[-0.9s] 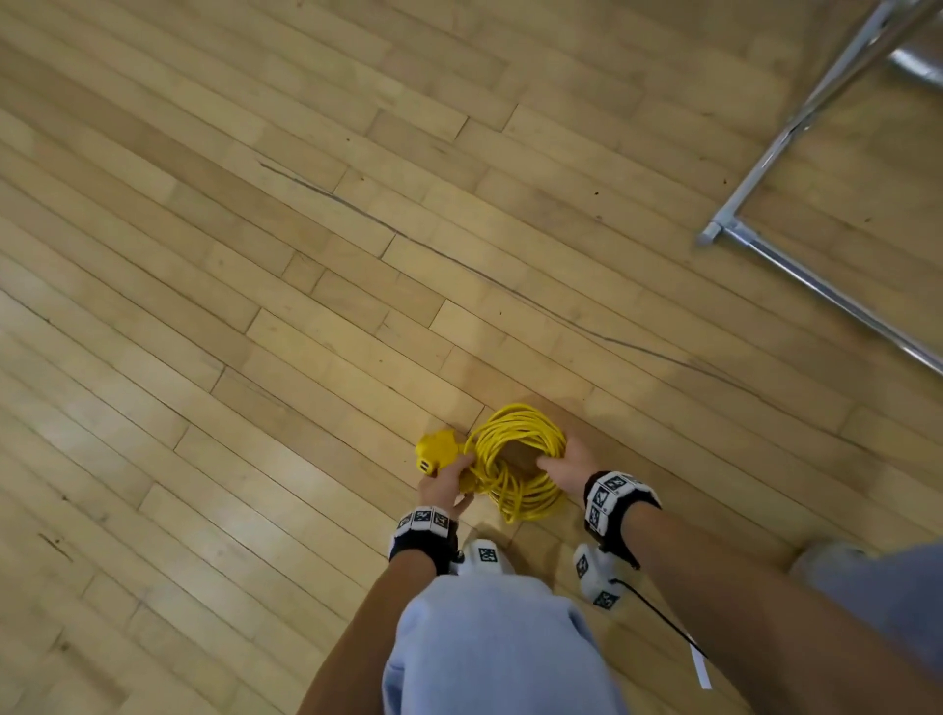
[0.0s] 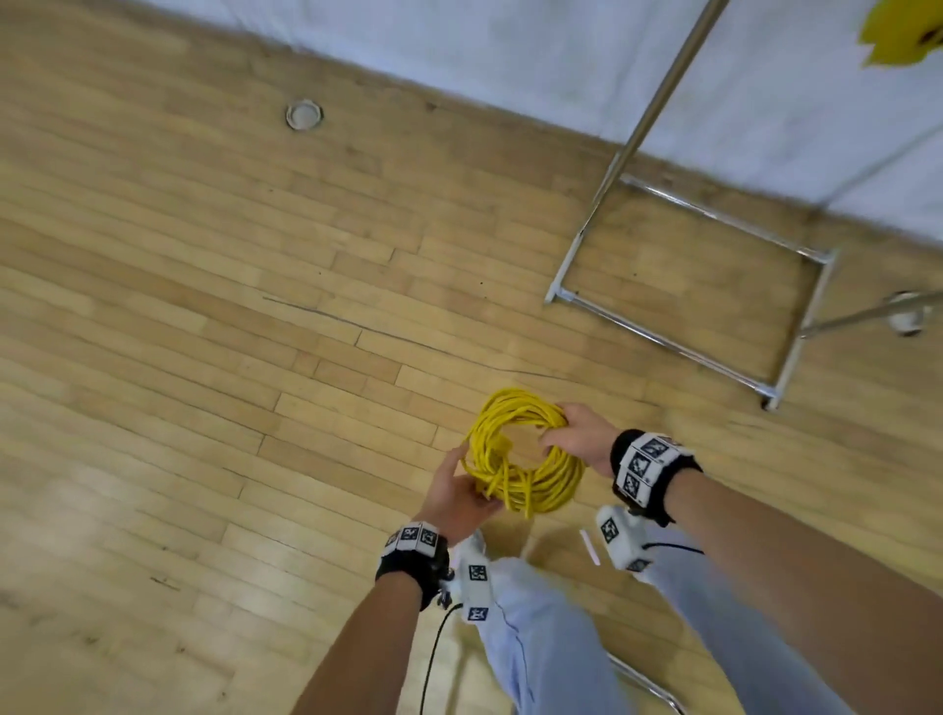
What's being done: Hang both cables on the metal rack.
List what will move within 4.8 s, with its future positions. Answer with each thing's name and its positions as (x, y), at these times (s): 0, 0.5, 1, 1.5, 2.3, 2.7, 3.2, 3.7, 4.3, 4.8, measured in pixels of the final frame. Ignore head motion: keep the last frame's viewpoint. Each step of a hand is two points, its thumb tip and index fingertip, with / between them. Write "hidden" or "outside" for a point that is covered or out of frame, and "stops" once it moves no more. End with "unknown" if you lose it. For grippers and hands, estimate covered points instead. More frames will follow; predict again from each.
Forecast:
coiled yellow extension cable: (522, 451) (734, 410) hidden hidden outside outside outside outside outside outside
left hand: (474, 446)/(507, 476) (594, 296)/(630, 322) unknown
right hand: (544, 449)/(538, 437) (813, 389)/(802, 340) unknown

